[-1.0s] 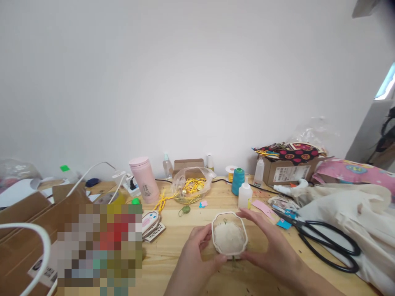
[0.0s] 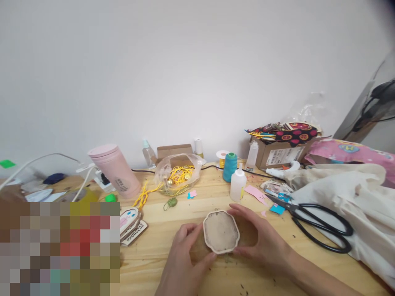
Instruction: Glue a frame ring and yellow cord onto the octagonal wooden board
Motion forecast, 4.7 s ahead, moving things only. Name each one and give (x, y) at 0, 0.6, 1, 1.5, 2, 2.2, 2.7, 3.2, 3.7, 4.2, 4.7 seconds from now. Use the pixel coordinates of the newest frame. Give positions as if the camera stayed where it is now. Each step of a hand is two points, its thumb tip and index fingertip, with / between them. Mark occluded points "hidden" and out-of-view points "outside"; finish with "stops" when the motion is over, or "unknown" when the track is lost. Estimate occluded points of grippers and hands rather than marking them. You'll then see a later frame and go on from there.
left hand: (211, 253)/(210, 224) (212, 251)/(212, 223) (211, 251)/(211, 223) (211, 250)/(210, 223) (210, 249)/(210, 223) (211, 249)/(210, 223) (212, 251)/(210, 225) (209, 251)/(210, 225) (214, 257)/(212, 207) (214, 257)/(212, 206) (215, 256)/(209, 204)
right hand: (237, 248)/(232, 207) (237, 248)/(232, 208) (238, 249)/(232, 209) (237, 248)/(232, 209) (237, 250)/(230, 210) (237, 252)/(230, 210) (237, 254)/(229, 211) (237, 254)/(229, 212) (237, 255)/(230, 208) (234, 257)/(220, 208) (233, 255)/(220, 210)

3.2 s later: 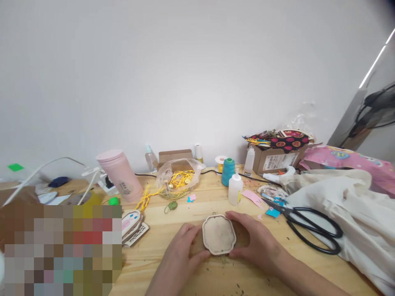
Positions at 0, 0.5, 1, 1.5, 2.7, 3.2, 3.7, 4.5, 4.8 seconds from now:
octagonal wooden board with frame ring: (219, 235) (219, 235) (218, 235) (218, 234) (218, 234) (218, 234) (217, 232) (206, 225) (209, 216)
left hand: (207, 251)/(209, 227) (212, 257)/(211, 210) (213, 257)/(210, 208) (213, 256)/(208, 206) (208, 255)/(204, 214) (204, 247)/(206, 214) (194, 226)/(196, 219) (198, 223)/(199, 215) (200, 217)/(204, 204)
right hand: (234, 254)/(227, 214) (234, 256)/(228, 211) (231, 257)/(218, 211) (230, 255)/(218, 213) (233, 256)/(221, 209) (231, 255)/(222, 211) (231, 250)/(221, 211) (249, 201)/(249, 215) (219, 208)/(215, 194)

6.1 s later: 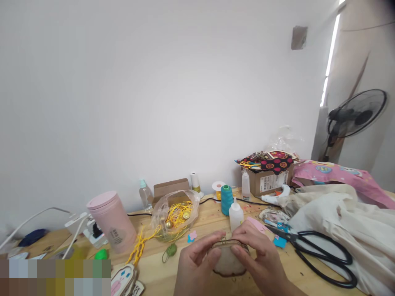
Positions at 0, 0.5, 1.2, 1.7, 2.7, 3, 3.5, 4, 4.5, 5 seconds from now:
octagonal wooden board with frame ring: (228, 258) (236, 249) (237, 252) (238, 252) (233, 255) (232, 255) (226, 252) (229, 253) (222, 239) (219, 229)
left hand: (220, 248)/(224, 237) (197, 231)/(199, 232) (198, 234)/(195, 235) (193, 232)/(192, 240) (225, 249)/(220, 238) (224, 248)/(221, 241) (214, 236)/(214, 230) (219, 237)/(218, 231) (213, 235)/(217, 228) (211, 234)/(214, 226)
right hand: (232, 246)/(228, 247) (241, 229)/(238, 236) (241, 231)/(238, 238) (241, 231)/(238, 237) (236, 240)/(232, 244) (236, 240)/(231, 241) (235, 228)/(232, 240) (233, 230)/(232, 242) (237, 224)/(243, 243) (234, 230)/(238, 247)

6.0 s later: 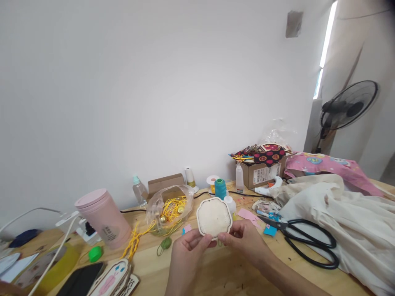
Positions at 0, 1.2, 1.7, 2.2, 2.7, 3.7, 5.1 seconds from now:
octagonal wooden board with frame ring: (214, 219) (214, 221) (208, 235) (202, 245) (203, 244) (203, 243) (213, 227)
left hand: (213, 234)/(214, 227) (214, 236)/(217, 232) (197, 226)/(192, 213) (198, 227)/(197, 221) (198, 229)/(196, 220) (186, 228)/(191, 218) (187, 223)/(193, 219)
right hand: (220, 234)/(222, 244) (226, 219)/(231, 237) (219, 233)/(229, 249) (214, 243)/(229, 258) (215, 242)/(230, 258) (216, 243)/(232, 259) (224, 229)/(228, 246)

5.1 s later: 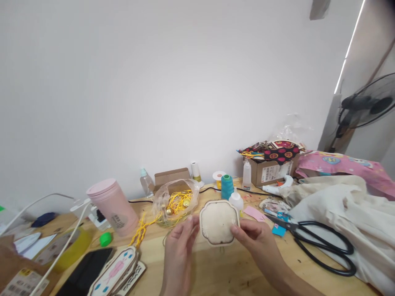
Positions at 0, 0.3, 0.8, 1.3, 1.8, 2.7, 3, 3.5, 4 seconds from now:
octagonal wooden board with frame ring: (219, 223) (222, 219) (218, 225) (220, 219) (217, 225) (210, 244) (207, 256) (217, 242) (210, 274)
left hand: (193, 217)/(199, 213) (219, 236)/(225, 227) (223, 236)/(227, 231) (222, 239)/(225, 228) (228, 237)/(230, 228) (192, 218)/(214, 212) (185, 217)/(211, 208) (176, 213)/(193, 210) (180, 218)/(177, 215)
right hand: (231, 226)/(234, 243) (235, 225)/(237, 241) (230, 232)/(237, 244) (232, 226)/(241, 243) (231, 231)/(240, 246) (221, 257)/(221, 250) outside/(220, 251) (229, 233)/(226, 238) (219, 248)/(229, 261)

